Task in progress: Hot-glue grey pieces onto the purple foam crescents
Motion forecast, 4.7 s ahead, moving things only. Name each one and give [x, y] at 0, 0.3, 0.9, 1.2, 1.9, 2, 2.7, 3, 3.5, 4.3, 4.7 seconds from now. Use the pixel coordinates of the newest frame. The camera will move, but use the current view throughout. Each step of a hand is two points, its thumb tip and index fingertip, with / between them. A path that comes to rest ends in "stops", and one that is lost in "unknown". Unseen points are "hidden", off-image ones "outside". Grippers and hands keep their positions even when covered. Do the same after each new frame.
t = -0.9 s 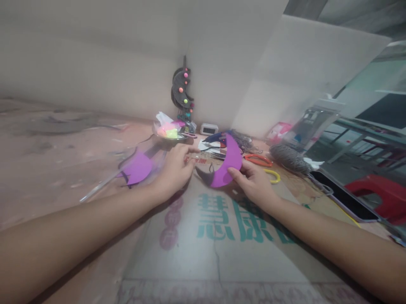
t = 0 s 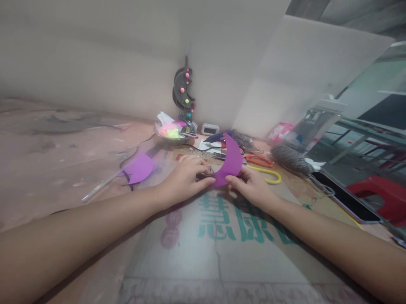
purple foam crescent with grey tip: [232, 165] [232, 167] [232, 167] [232, 167] [235, 164] [236, 164] [236, 158] [235, 157] [235, 158] [246, 178] [220, 198]
left hand: [215, 181]/[210, 182] [218, 184]/[214, 178] [216, 184]/[209, 182] [216, 182]/[210, 183] [213, 177]/[212, 174] [213, 174]/[211, 175] [212, 175]/[214, 165] [213, 178]/[216, 168] [214, 176]/[214, 170] [214, 167]/[209, 177] [212, 166]/[204, 182]
right hand: [225, 175]/[225, 179] [223, 178]/[223, 184] [223, 177]/[226, 185] [223, 177]/[226, 186] [226, 173]/[228, 182] [226, 172]/[228, 181] [231, 164]/[230, 172] [232, 163]/[231, 170] [232, 163]/[230, 170] [225, 179]/[227, 179] [222, 190]/[221, 190]

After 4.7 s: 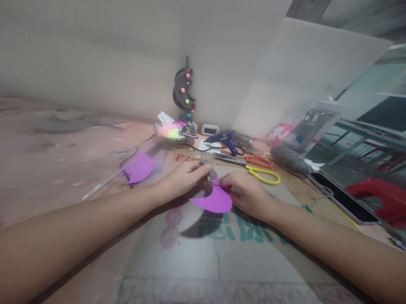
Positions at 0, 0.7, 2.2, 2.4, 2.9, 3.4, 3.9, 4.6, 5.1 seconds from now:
purple foam crescent with grey tip: [219, 198] [206, 195] [208, 196] [210, 197] [210, 196] [208, 193] [209, 192] [207, 188] [204, 189]
blue hot glue gun: [224, 138] [224, 138] [224, 138] [224, 138] [224, 138] [224, 138] [223, 136] [252, 139] [238, 176]
left hand: [212, 166]/[204, 182] [207, 162]/[196, 176] [209, 165]/[201, 179] [210, 167]/[200, 182] [211, 168]/[202, 182] [207, 162]/[199, 177] [208, 162]/[201, 178] [205, 159]/[202, 167] [202, 157]/[197, 163]
right hand: [222, 190]/[221, 190] [220, 181]/[218, 167] [223, 176]/[221, 172] [223, 176]/[223, 177] [225, 173]/[225, 183] [241, 154]/[239, 154] [221, 146]/[223, 143] [240, 155]/[241, 157] [233, 184]/[235, 184]

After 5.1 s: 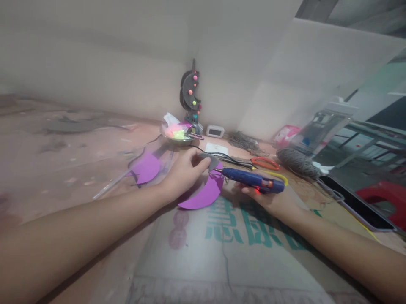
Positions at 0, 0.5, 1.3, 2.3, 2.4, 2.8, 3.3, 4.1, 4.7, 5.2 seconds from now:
right hand: [241, 186]/[243, 186] [237, 189]/[246, 189] [237, 190]/[246, 191] [237, 190]/[247, 192] [237, 190]/[247, 191] [238, 189]/[249, 191] [240, 187]/[250, 190] [244, 184]/[249, 185] [245, 179]/[249, 180] [246, 177]/[249, 171]

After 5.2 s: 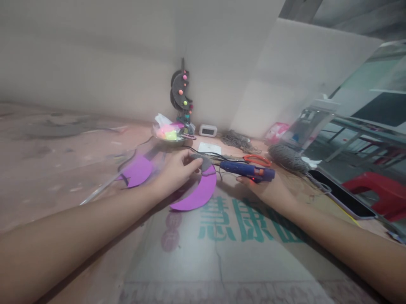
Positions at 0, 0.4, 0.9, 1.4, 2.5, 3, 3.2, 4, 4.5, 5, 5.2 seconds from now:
purple foam crescent with grey tip: [205, 189] [206, 188] [206, 187] [206, 188] [206, 189] [206, 192] [206, 192] [206, 192] [205, 189] [211, 193] [212, 195]
blue hot glue gun: [247, 171] [248, 169] [251, 169] [249, 163] [218, 133] [223, 131] [223, 132] [223, 136] stops
left hand: [202, 159]/[199, 165] [203, 159]/[199, 164] [203, 158]/[199, 163] [202, 158]/[199, 163] [204, 161]/[201, 165] [205, 163]/[200, 168] [205, 163]/[201, 167] [205, 162]/[200, 168] [204, 161]/[200, 165] [205, 166]/[202, 171] [206, 169]/[205, 174]
right hand: [238, 174]/[240, 169] [237, 174]/[240, 170] [239, 173]/[241, 172] [241, 167]/[240, 171] [214, 135]/[216, 137] [221, 132]/[221, 138] [222, 133]/[220, 140] [224, 139]/[228, 138] [221, 174]/[219, 162] [224, 175]/[223, 176] [225, 173]/[224, 175]

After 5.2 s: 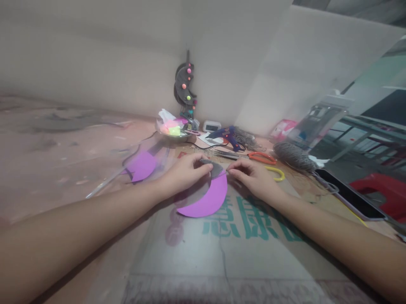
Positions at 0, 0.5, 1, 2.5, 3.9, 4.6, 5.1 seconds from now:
purple foam crescent with grey tip: [216, 192] [217, 194] [220, 198] [225, 187] [225, 200] stops
left hand: [211, 166]/[209, 171] [213, 167]/[209, 173] [214, 170]/[208, 177] [214, 161]/[205, 170] [219, 172]/[213, 178] stops
right hand: [230, 170]/[228, 173] [232, 167]/[230, 169] [233, 167]/[231, 169] [244, 159]/[242, 164] [229, 175]/[227, 167] [231, 172]/[232, 172] [234, 167]/[234, 181]

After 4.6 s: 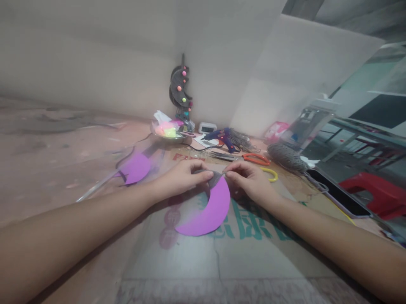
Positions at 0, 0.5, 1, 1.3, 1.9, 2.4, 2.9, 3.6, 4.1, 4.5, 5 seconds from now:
purple foam crescent with grey tip: [219, 202] [219, 203] [220, 205] [219, 193] [222, 198] [220, 201] [224, 192] [226, 189] [225, 187] [221, 179] [224, 170]
left hand: [214, 174]/[208, 181] [213, 174]/[208, 180] [216, 177]/[210, 182] [210, 165]/[207, 171] [216, 171]/[211, 174] [215, 174]/[210, 182] [212, 168]/[210, 166] [208, 167]/[211, 159] [207, 164]/[208, 159] [204, 160]/[204, 152] [206, 157]/[205, 176]
right hand: [225, 173]/[226, 173] [228, 168]/[228, 181] [223, 173]/[225, 185] [235, 162]/[232, 160] [223, 179]/[230, 191] [222, 180]/[229, 193] [225, 172]/[232, 185] [226, 169]/[232, 181] [227, 167]/[233, 180] [221, 175]/[225, 179] [233, 176]/[230, 177]

